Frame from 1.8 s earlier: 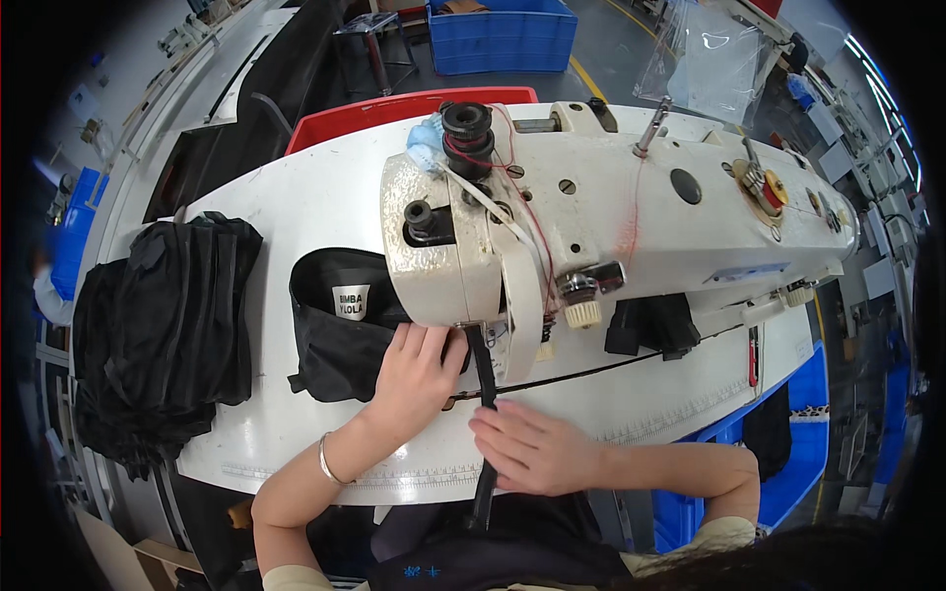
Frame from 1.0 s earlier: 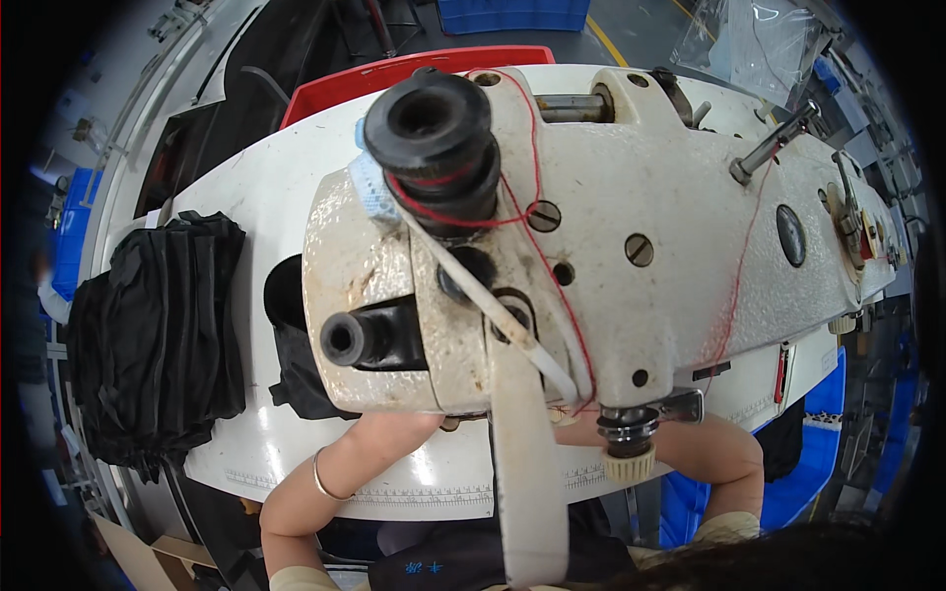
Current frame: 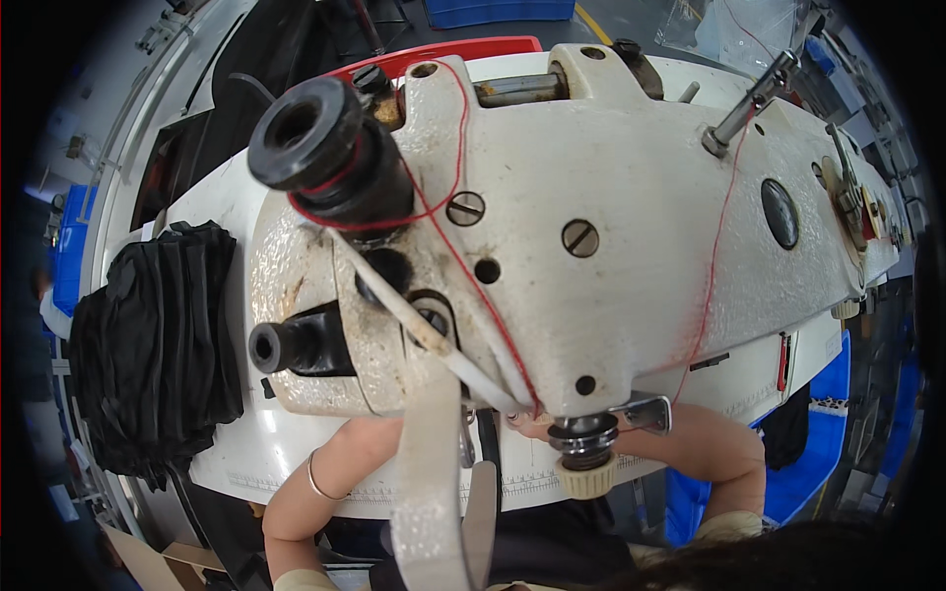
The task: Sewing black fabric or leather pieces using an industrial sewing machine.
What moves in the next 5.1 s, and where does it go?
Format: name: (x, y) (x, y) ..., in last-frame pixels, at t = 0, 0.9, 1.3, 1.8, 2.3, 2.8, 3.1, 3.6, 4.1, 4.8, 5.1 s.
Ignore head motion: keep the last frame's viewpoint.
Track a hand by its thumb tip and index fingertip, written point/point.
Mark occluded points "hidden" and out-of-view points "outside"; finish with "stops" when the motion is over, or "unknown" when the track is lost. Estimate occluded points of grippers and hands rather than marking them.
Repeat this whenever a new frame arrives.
black fabric pouch with white label: (269, 389) (273, 395) (275, 398) (304, 378) (292, 343) (302, 345) (304, 338) (317, 322) (324, 328) (303, 364) (328, 425)
black zipper tape: (489, 443) (489, 457) (489, 441) (489, 452) (479, 447) (479, 440) (481, 439) (485, 428) (478, 423) (477, 444) (483, 459)
left hand: (428, 384)/(446, 364) (433, 411)/(442, 385) (451, 416)/(454, 380) (447, 408)/(469, 376) (436, 381)/(458, 353) (442, 379)/(462, 364) (443, 380)/(461, 364) (448, 369)/(463, 348) (433, 376)/(451, 355) (412, 381)/(429, 365) (450, 428)/(470, 405)
right hand: (519, 414)/(519, 408) (496, 413)/(491, 409) (508, 419)/(512, 409) (513, 416)/(503, 401) (503, 409)/(492, 390) (509, 400)/(489, 389) (508, 397)/(476, 379) (533, 372)/(492, 359) (543, 369)/(533, 359) (516, 412)/(505, 402) (514, 422)/(501, 407)

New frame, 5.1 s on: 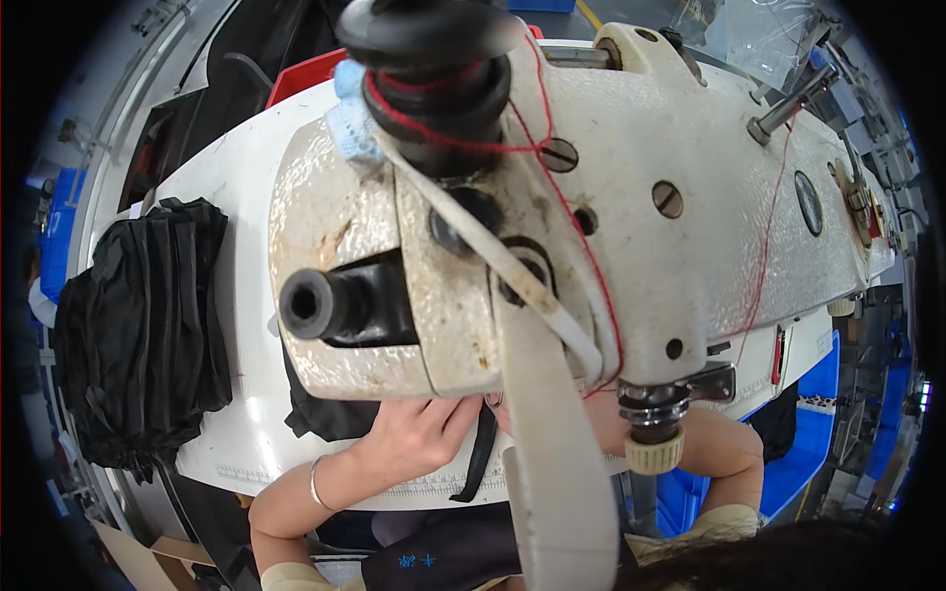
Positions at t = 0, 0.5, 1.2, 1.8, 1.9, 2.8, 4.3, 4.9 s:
black fabric pouch with white label: (322, 412) (320, 410) (414, 411) (414, 403) (414, 403) (408, 412) hidden hidden
black zipper tape: (482, 448) (479, 441) (495, 417) (499, 414) (501, 416) (504, 440) hidden hidden
left hand: (450, 415)/(471, 392) (445, 388)/(465, 367) (454, 508)/(468, 498) (459, 501)/(470, 485) (477, 495)/(485, 477) (473, 497)/(485, 477) (425, 378)/(448, 357) (458, 423)/(476, 384)
right hand: (514, 410)/(501, 394) (518, 410)/(503, 390) (520, 487)/(504, 475) (529, 487)/(517, 472) (528, 489)/(518, 472) (530, 490)/(520, 477) (509, 403)/(482, 388) (542, 391)/(547, 383)

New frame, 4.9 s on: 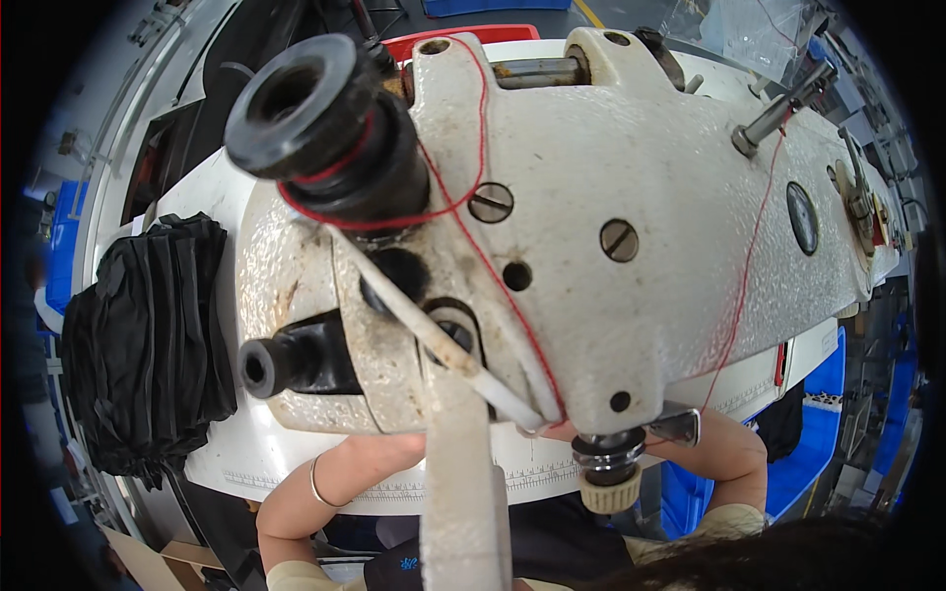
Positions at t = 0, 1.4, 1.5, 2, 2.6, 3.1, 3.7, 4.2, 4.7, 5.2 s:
black fabric pouch with white label: hidden (333, 253) (337, 257) (405, 438) (779, 432) (704, 430) hidden hidden hidden hidden
black fabric pouch with white label: hidden hidden hidden hidden hidden hidden (119, 394) (110, 370) (183, 397) (296, 458)
left hand: (456, 430)/(474, 391) (456, 358)/(456, 333) (448, 353)/(454, 326) (503, 552)/(491, 552) (484, 466)/(505, 447) (505, 471)/(522, 456) (145, 482)/(117, 473) (162, 388)/(138, 365) (130, 375)/(130, 366) (380, 436)/(366, 423)
right hand: (540, 397)/(545, 390) (536, 364)/(511, 345) (526, 362)/(506, 347) (469, 426)/(433, 429) (744, 467)/(768, 442) (671, 440)/(677, 414) (261, 474)/(211, 447) (104, 292)/(99, 301) (248, 441)/(224, 407) (365, 560)/(328, 549)

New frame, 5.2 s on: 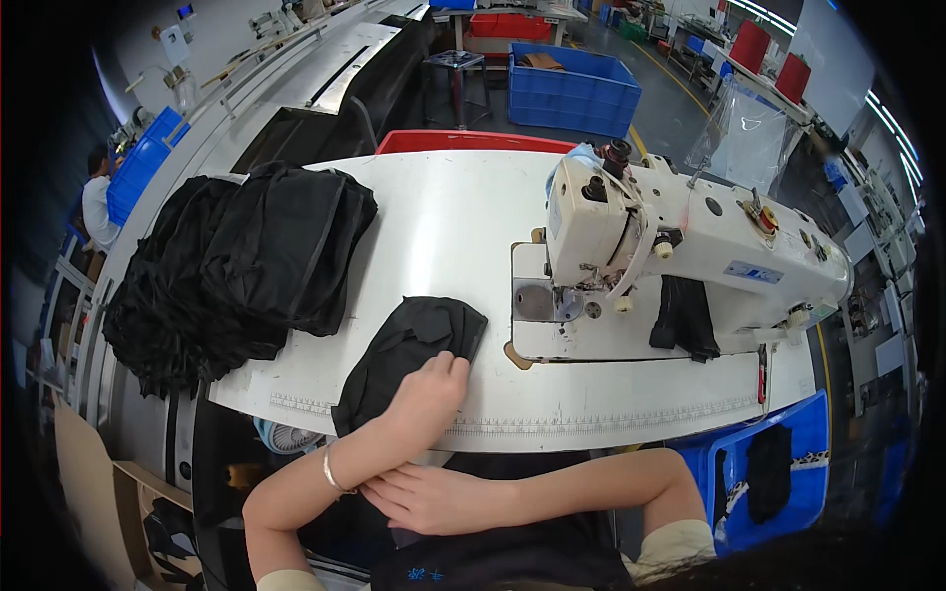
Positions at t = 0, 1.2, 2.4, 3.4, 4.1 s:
black fabric pouch with white label: (406, 362) (502, 363) (514, 323) stops
black zipper tape: hidden hidden hidden (745, 368) (543, 459)
left hand: (462, 385)/(456, 370) (523, 292)/(530, 280) (644, 363)/(659, 347) (665, 288)/(662, 281) (517, 444)/(525, 419)
right hand: (400, 506)/(371, 480) (544, 404)/(525, 387) (663, 269)/(664, 260) (756, 395)/(750, 357) (562, 477)/(551, 434)

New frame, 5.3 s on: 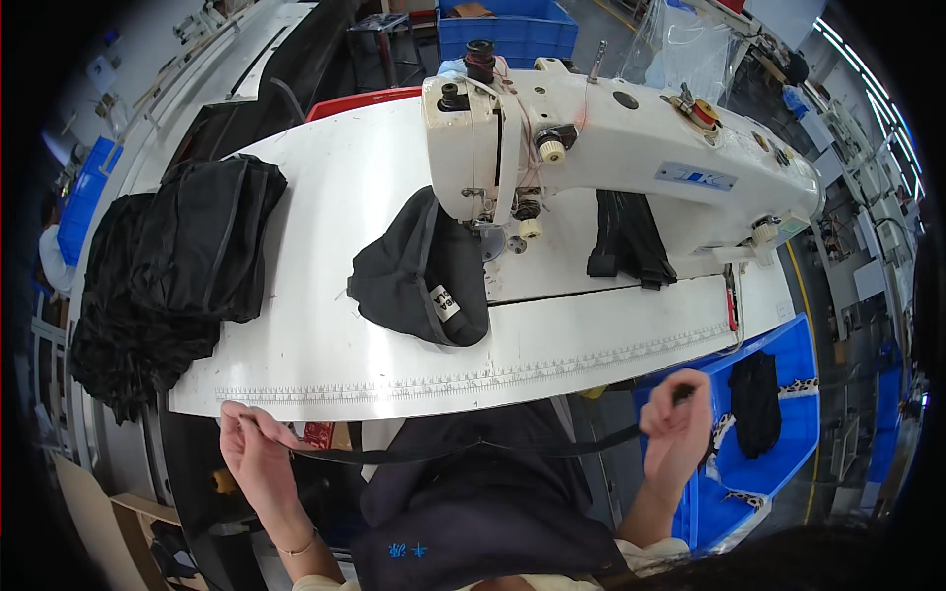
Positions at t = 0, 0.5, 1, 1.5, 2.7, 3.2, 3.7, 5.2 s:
black fabric pouch with white label: (421, 276) (421, 276) (389, 233) hidden hidden hidden hidden (381, 232)
black zipper tape: (473, 448) (485, 430) (486, 349) hidden hidden (484, 370) (476, 349) (490, 365)
left hand: (248, 425)/(249, 418) (482, 383)/(484, 375) (450, 301)/(451, 271) (448, 322)/(467, 300) (434, 332)/(451, 309) (441, 332)/(457, 307) (446, 344)/(468, 317) (448, 293)/(451, 272)
right hand: (692, 386)/(670, 389) (501, 457)/(487, 433) (517, 312)/(499, 289) (509, 301)/(511, 296) (492, 357)/(477, 338) (500, 362)/(476, 341) (500, 346)/(488, 328) (510, 323)/(488, 306)

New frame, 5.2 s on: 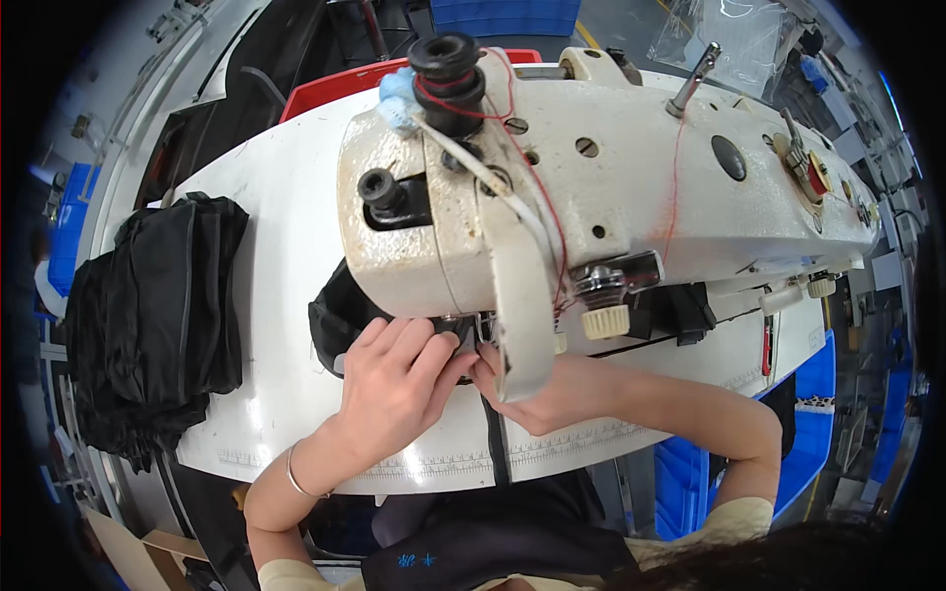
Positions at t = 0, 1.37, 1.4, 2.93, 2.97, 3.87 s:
black fabric pouch with white label: (349, 313) hidden hidden (410, 377) (418, 384) (422, 393)
black zipper tape: (497, 436) hidden hidden (491, 404) (493, 406) (497, 410)
left hand: (444, 367)/(445, 346) (447, 376)/(461, 358) (448, 370)/(462, 353) (404, 461)/(426, 435) (429, 481)/(453, 456) (465, 481)/(482, 464)
right hand: (520, 383)/(493, 367) (512, 387)/(500, 375) (511, 384)/(498, 373) (526, 496)/(511, 472) (526, 497)/(511, 474) (524, 501)/(510, 482)

